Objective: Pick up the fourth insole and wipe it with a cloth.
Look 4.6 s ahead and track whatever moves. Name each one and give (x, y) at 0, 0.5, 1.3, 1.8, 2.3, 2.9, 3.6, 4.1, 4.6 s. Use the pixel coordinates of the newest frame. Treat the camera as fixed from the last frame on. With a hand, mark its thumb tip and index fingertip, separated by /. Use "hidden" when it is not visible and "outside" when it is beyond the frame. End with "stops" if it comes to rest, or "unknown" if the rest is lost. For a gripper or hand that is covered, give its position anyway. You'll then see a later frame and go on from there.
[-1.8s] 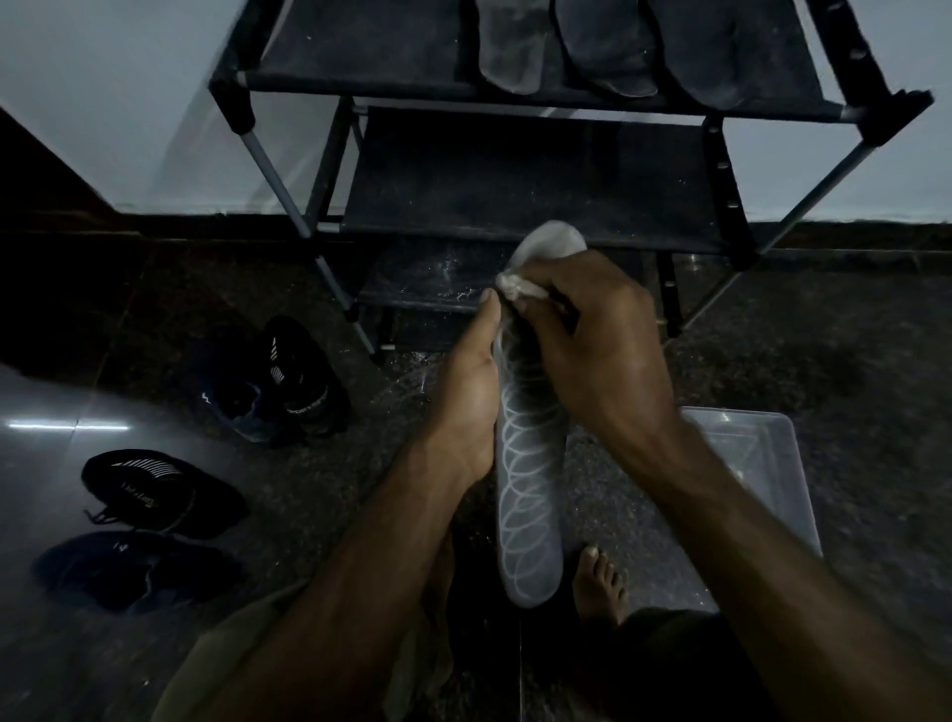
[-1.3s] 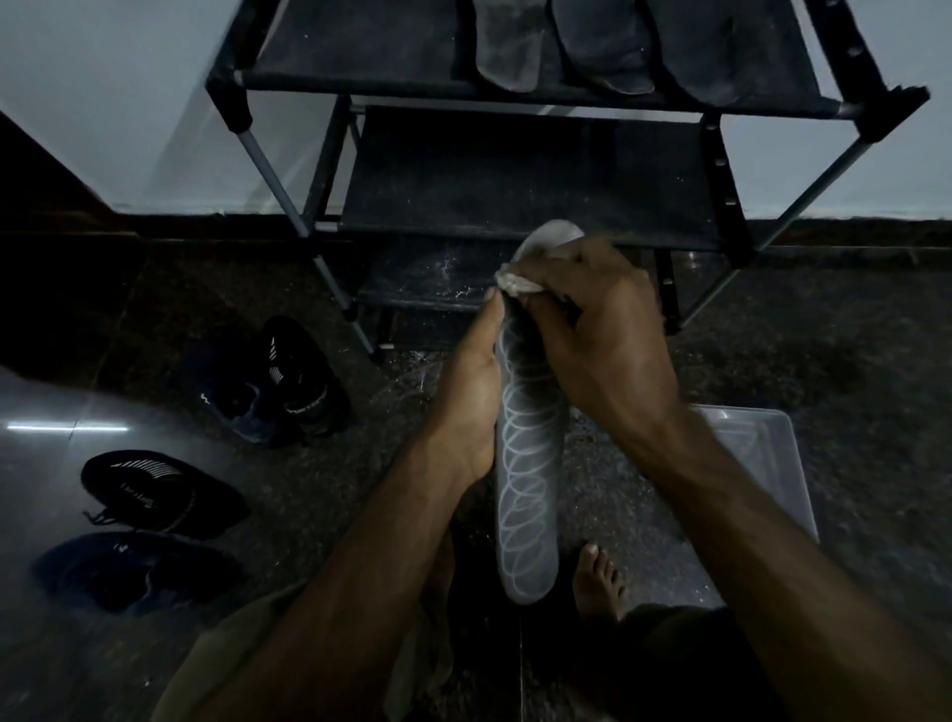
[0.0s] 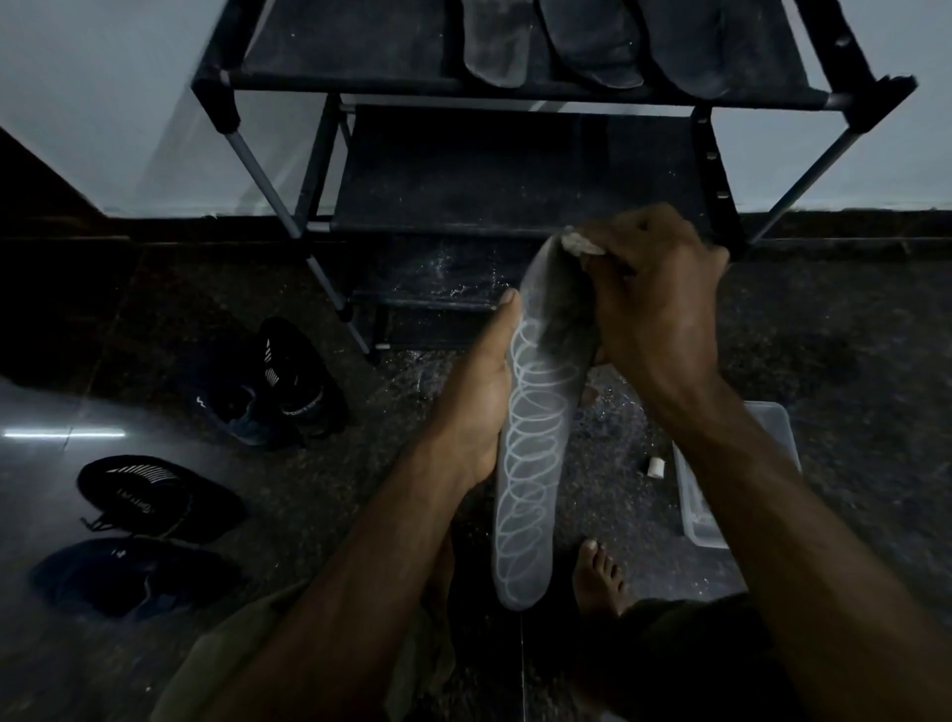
grey insole with white loop marks: (538, 414) (531, 413) (534, 412) (536, 406) (533, 398) (529, 397) (528, 399) (526, 396) (523, 391)
small crumpled white cloth: (580, 244) (545, 261) (558, 238) (595, 228) (575, 246) (545, 257) (532, 258) (557, 249) (557, 253)
left hand: (528, 293)/(581, 320) (522, 288)/(567, 317) (515, 289)/(569, 311) (509, 286)/(572, 311) (511, 279)/(566, 293) (484, 283)/(550, 291) (483, 280)/(545, 295) (479, 279)/(540, 297) (473, 279)/(543, 288)
right hand: (586, 244)/(573, 224) (551, 259)/(532, 244) (565, 238)/(549, 222) (597, 222)/(588, 214) (575, 241)/(568, 253) (539, 249)/(536, 266) (535, 251)/(532, 246) (552, 240)/(556, 244) (558, 247)/(557, 243)

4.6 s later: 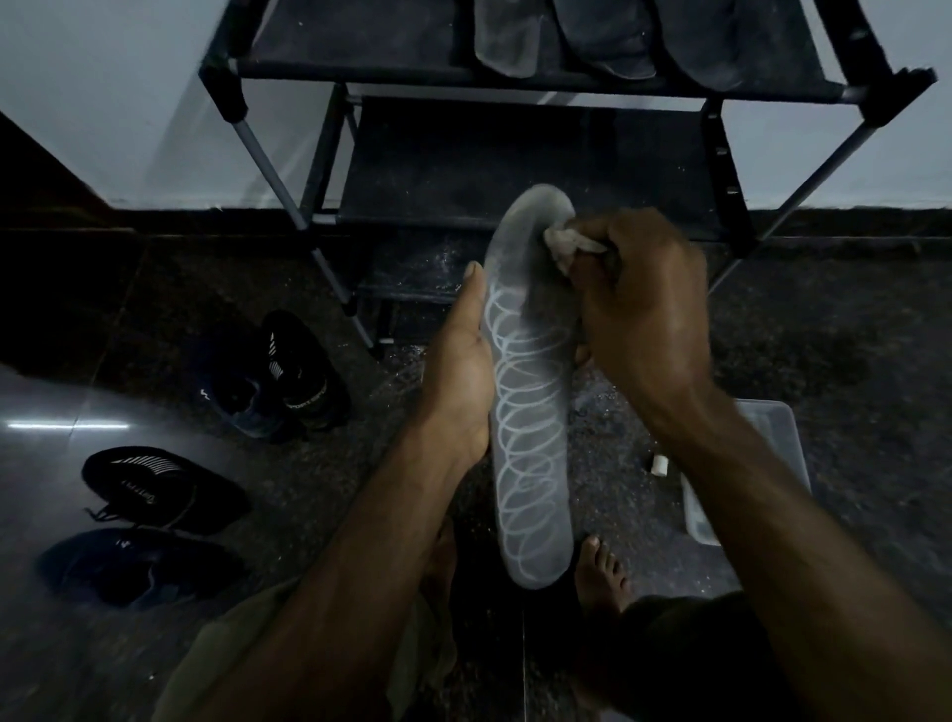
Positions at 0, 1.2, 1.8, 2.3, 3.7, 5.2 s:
small crumpled white cloth: (567, 246) (500, 282) (522, 262) (530, 270) (502, 285) (495, 292)
left hand: (482, 271)/(552, 282) (463, 266)/(528, 273) (484, 276)/(542, 271) (451, 265)/(537, 269) (442, 261)/(533, 287) (478, 271)/(546, 282)
right hand: (568, 240)/(567, 236) (511, 278)/(504, 268) (521, 260)/(522, 253) (519, 266)/(514, 276) (498, 278)/(496, 281) (497, 284)/(488, 270)

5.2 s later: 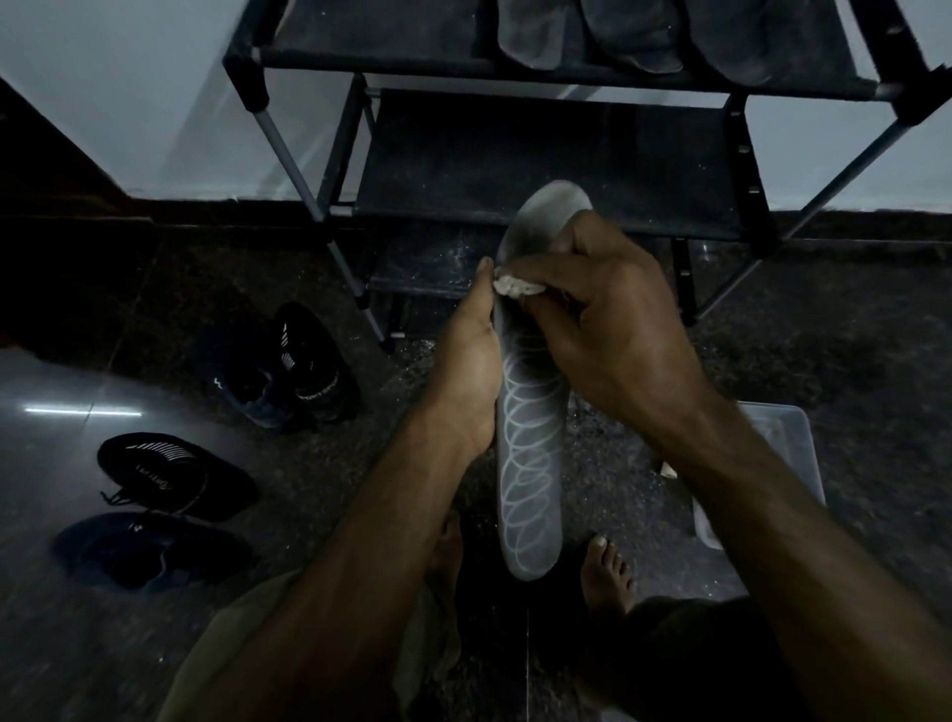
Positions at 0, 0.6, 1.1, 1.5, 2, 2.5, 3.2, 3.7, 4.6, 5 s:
grey insole with white loop marks: (533, 380) (527, 366) (521, 351) (530, 352) (538, 355) (527, 352) (523, 340) (522, 341) (520, 344) (511, 350)
small crumpled white cloth: (515, 286) (521, 276) (565, 253) (552, 260) (558, 260) (537, 272) (539, 269) (542, 272) (524, 285) (497, 299)
left hand: (497, 265)/(565, 277) (460, 256)/(537, 271) (450, 245)/(528, 263) (453, 249)/(538, 267) (460, 252)/(544, 270) (453, 249)/(538, 269) (441, 242)/(544, 252) (440, 241)/(540, 249) (446, 245)/(545, 254) (441, 247)/(531, 261)
right hand: (517, 278)/(508, 263) (518, 271)/(508, 255) (560, 244)/(556, 249) (560, 256)/(556, 257) (564, 254)/(559, 255) (541, 267)/(537, 270) (539, 262)/(538, 264) (543, 264)/(542, 265) (522, 280)/(522, 281) (507, 292)/(490, 286)

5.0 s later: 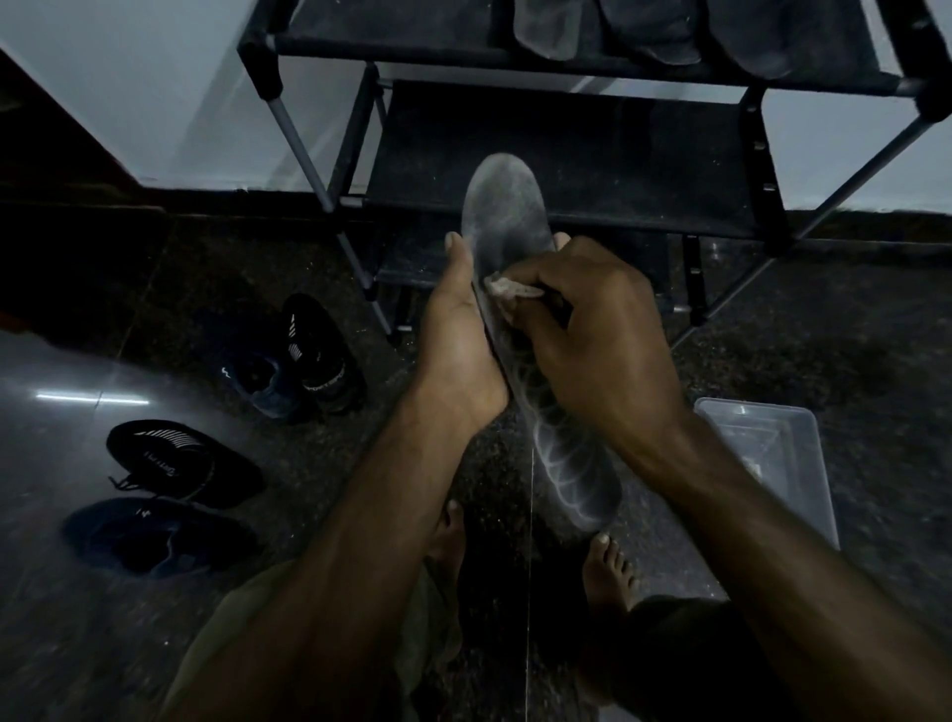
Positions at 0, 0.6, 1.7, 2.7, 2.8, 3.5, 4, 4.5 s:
grey insole with white loop marks: (521, 342) (520, 342) (511, 347) (534, 352) (536, 353) (510, 294) (508, 283) (511, 291)
small crumpled white cloth: (509, 290) (518, 290) (491, 310) (529, 283) (538, 279) (556, 266) (566, 254) (558, 267)
left hand: (453, 237)/(543, 253) (450, 236)/(540, 253) (448, 234)/(544, 255) (460, 240)/(542, 262) (461, 241)/(542, 260) (438, 221)/(552, 230) (450, 224)/(543, 236) (447, 229)/(559, 245)
right hand: (519, 283)/(502, 277) (525, 284)/(514, 280) (502, 306)/(485, 298) (530, 275)/(524, 280) (538, 273)/(534, 279) (550, 265)/(538, 262) (563, 247)/(561, 252) (561, 254)/(557, 270)

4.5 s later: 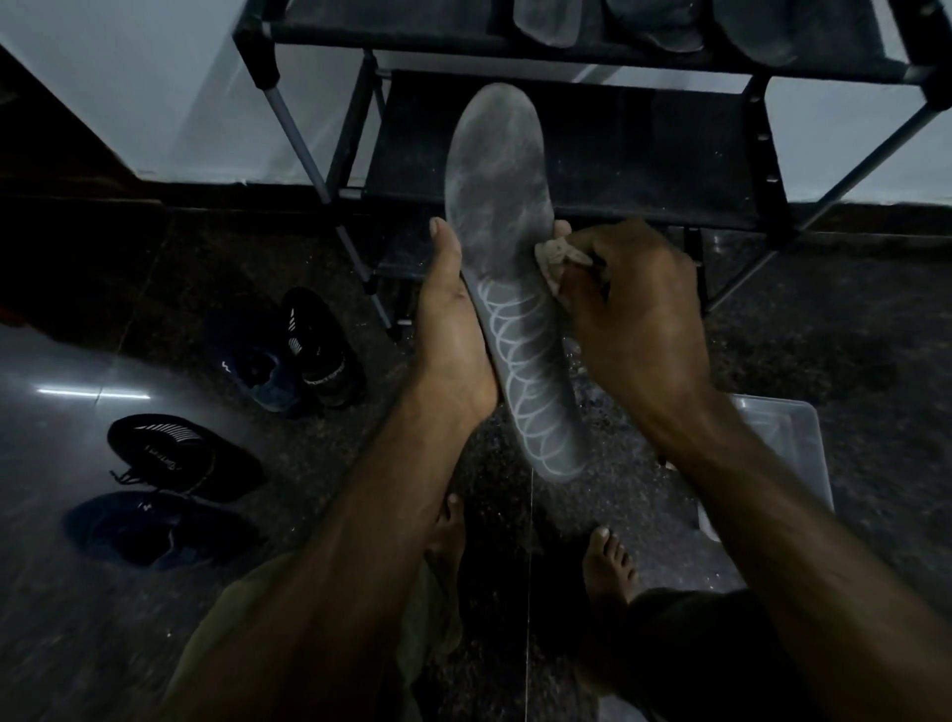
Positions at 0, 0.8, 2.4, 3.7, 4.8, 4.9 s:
small crumpled white cloth: (558, 259) (553, 258) (489, 305) (486, 324) (527, 295) (506, 310)
right hand: (562, 246)/(557, 262) (555, 246)/(553, 254) (527, 296)/(487, 282) (494, 316)/(472, 312) (535, 286)/(521, 284) (519, 299)/(498, 296)

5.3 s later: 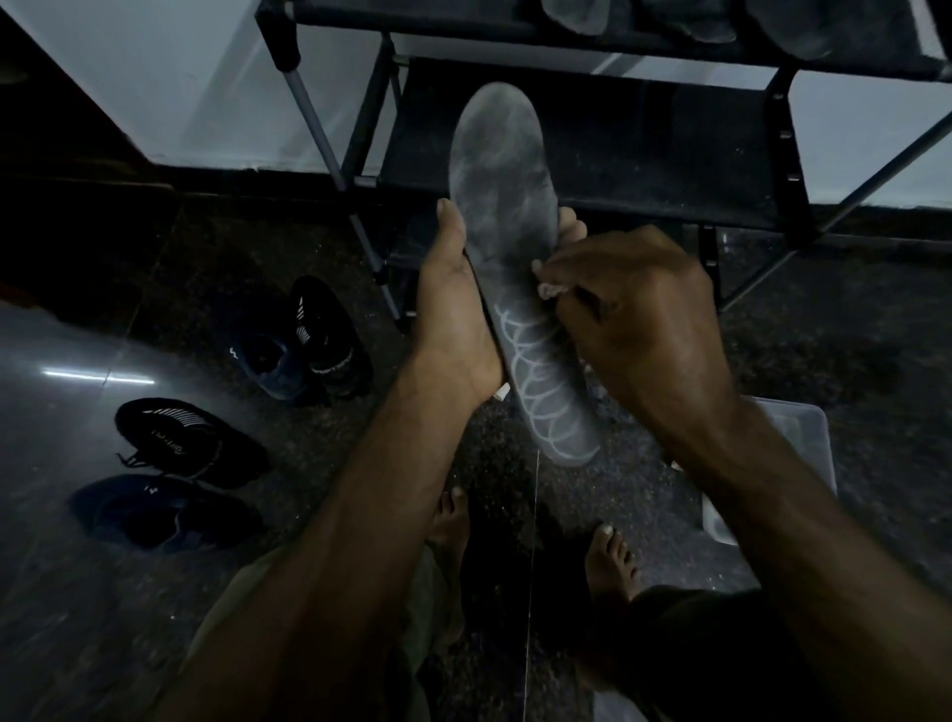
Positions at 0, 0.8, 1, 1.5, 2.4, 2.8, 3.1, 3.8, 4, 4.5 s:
grey insole with white loop marks: (515, 274) (507, 269) (501, 266) (498, 262) (495, 260) (496, 259) (500, 258) (498, 256) (489, 250) (525, 223)
small crumpled white cloth: (547, 287) (546, 285) (529, 297) (504, 320) (501, 323) (494, 322) (545, 287) (576, 260) (556, 281) (585, 261)
left hand: (452, 200)/(578, 221) (446, 199)/(574, 219) (439, 200)/(557, 216) (429, 202)/(553, 207) (423, 199)/(551, 202) (426, 201)/(546, 210) (429, 200)/(543, 202) (425, 199)/(546, 195) (416, 195)/(530, 190) (479, 206)/(587, 217)
right hand: (554, 273)/(544, 277) (555, 277)/(542, 276) (537, 288)/(519, 279) (516, 305)/(498, 299) (510, 309)/(492, 300) (505, 309)/(483, 297) (548, 279)/(532, 264) (571, 249)/(566, 231) (550, 273)/(540, 256) (582, 253)/(576, 234)

